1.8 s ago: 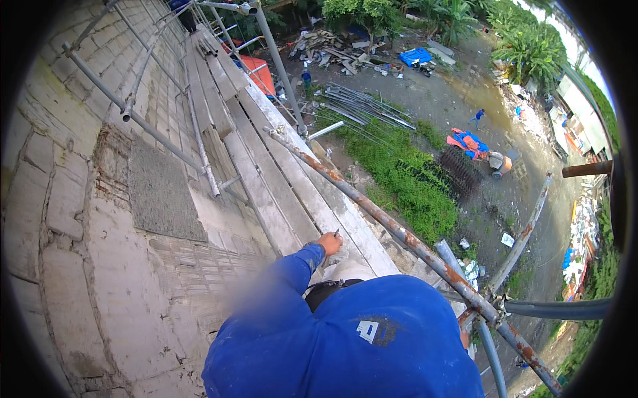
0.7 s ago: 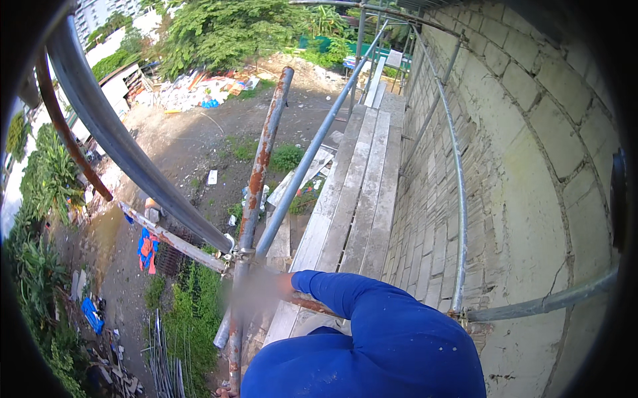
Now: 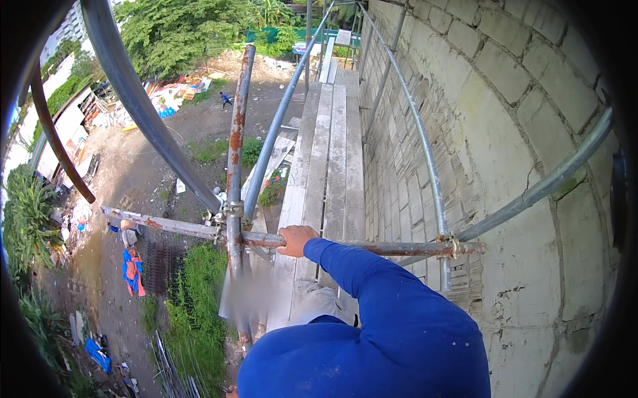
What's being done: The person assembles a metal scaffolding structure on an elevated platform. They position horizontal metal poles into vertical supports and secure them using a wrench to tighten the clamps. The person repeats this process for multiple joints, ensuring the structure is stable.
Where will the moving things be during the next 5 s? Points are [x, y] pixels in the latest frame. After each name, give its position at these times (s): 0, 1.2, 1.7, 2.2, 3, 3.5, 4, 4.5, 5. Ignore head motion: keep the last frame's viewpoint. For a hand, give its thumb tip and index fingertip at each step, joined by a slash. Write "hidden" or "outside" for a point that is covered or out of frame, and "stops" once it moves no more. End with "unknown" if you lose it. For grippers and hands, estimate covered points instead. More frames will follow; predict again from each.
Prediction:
metal open-ended spud wrench: hidden hidden [277, 379] [284, 374] [186, 279] [192, 239] [195, 247] [187, 213] [191, 222]
left hand: [232, 382]/[236, 380] [257, 373]/[264, 373] [280, 374]/[287, 370] [286, 367]/[287, 362] [180, 270]/[191, 271] [189, 233]/[195, 232] [191, 241]/[198, 236] [192, 209]/[194, 217] [195, 213]/[197, 220]
right hand: [279, 251]/[284, 237] [287, 239]/[289, 222] [266, 225]/[263, 222] [252, 239]/[251, 238] [257, 244]/[253, 234] [258, 247]/[251, 233] [259, 248]/[251, 233] [261, 245]/[251, 232] [264, 245]/[254, 232]

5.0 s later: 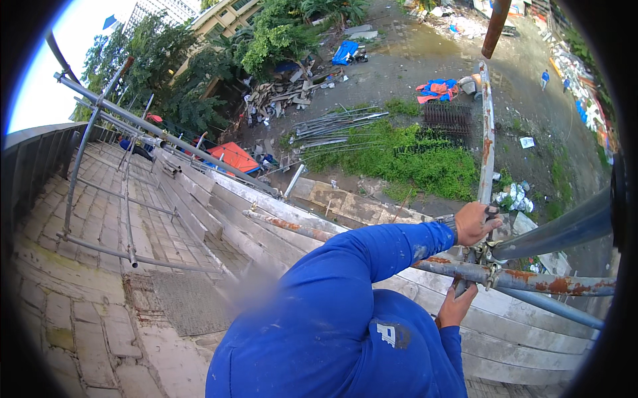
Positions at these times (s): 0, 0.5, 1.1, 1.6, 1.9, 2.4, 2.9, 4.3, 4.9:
metal open-ended spud wrench: [489, 216] [510, 225] hidden hidden hidden [463, 220] [469, 225] hidden [467, 218]
left hand: [498, 224]/[491, 223] [508, 236]/[507, 227] [515, 240]/[512, 237] [517, 228]/[515, 225] [521, 214]/[516, 212] [466, 216]/[469, 219] [471, 221]/[471, 225] [519, 230]/[516, 223] [466, 212]/[469, 216]

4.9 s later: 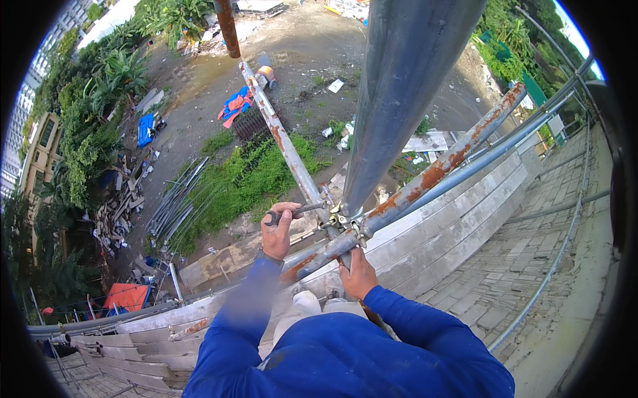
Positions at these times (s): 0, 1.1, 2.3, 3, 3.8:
metal open-ended spud wrench: [295, 212] hidden [299, 217] [325, 184] [333, 134]
left hand: [289, 210]/[296, 209] [370, 167]/[361, 166] [294, 215]/[305, 218] [337, 191]/[333, 188] [335, 146]/[329, 149]

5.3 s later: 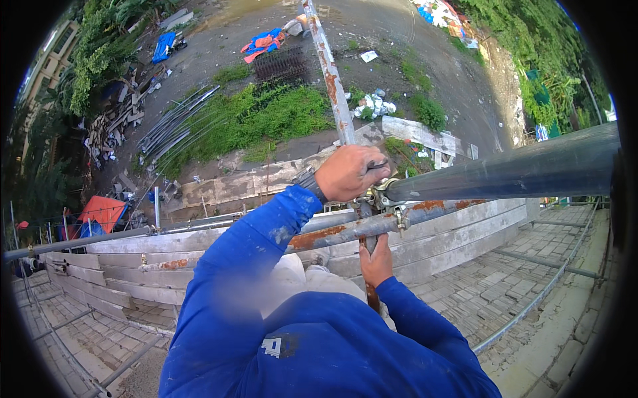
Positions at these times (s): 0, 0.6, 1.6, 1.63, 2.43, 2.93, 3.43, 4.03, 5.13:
metal open-ended spud wrench: [376, 168] hidden [338, 179] [339, 180] [352, 178] [417, 143] [390, 149] [349, 160] [398, 150]
left hand: [388, 176]/[383, 171] [392, 163]/[390, 159] [334, 178]/[344, 176] [333, 181]/[343, 178] [351, 178]/[354, 178] [413, 163]/[409, 157] [387, 169]/[385, 166] [349, 152]/[353, 158] [403, 161]/[398, 157]

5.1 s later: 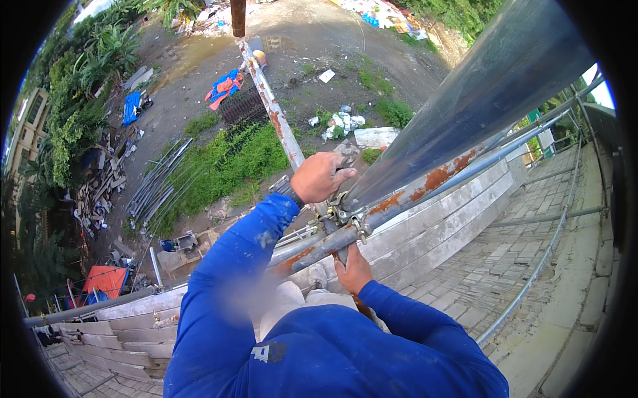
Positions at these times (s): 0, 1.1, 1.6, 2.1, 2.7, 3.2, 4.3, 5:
metal open-ended spud wrench: [341, 166] [257, 224] [242, 317] [219, 300] [290, 210] [296, 200] hidden [317, 162]
left hand: [348, 174]/[344, 172] [260, 229]/[257, 238] [225, 303]/[236, 303] [213, 286]/[231, 293] [285, 211]/[295, 207] [294, 197]/[302, 196] [369, 178]/[365, 173] [323, 153]/[323, 159]
right hand: [336, 262]/[347, 245] [337, 262]/[349, 241] [400, 211]/[398, 210] [395, 172]/[391, 172] [356, 263]/[364, 249] [347, 272]/[361, 256] [340, 276]/[354, 258] [378, 205]/[377, 204]

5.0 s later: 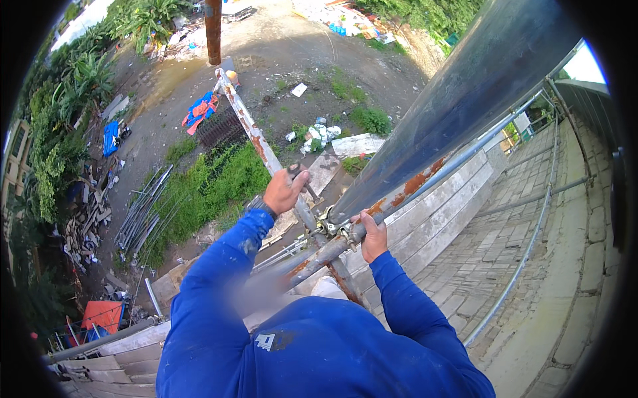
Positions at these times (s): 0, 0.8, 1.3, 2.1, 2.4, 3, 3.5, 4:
metal open-ended spud wrench: [302, 181] [310, 189] [302, 204] [289, 230] [322, 186] [297, 180] [284, 214] [322, 192]
left hand: [307, 172]/[307, 178] [320, 186]/[319, 191] [331, 171]/[325, 171] [302, 226]/[305, 223] [334, 195]/[335, 193] [315, 178]/[313, 185] [297, 212]/[300, 212] [330, 200]/[331, 198]

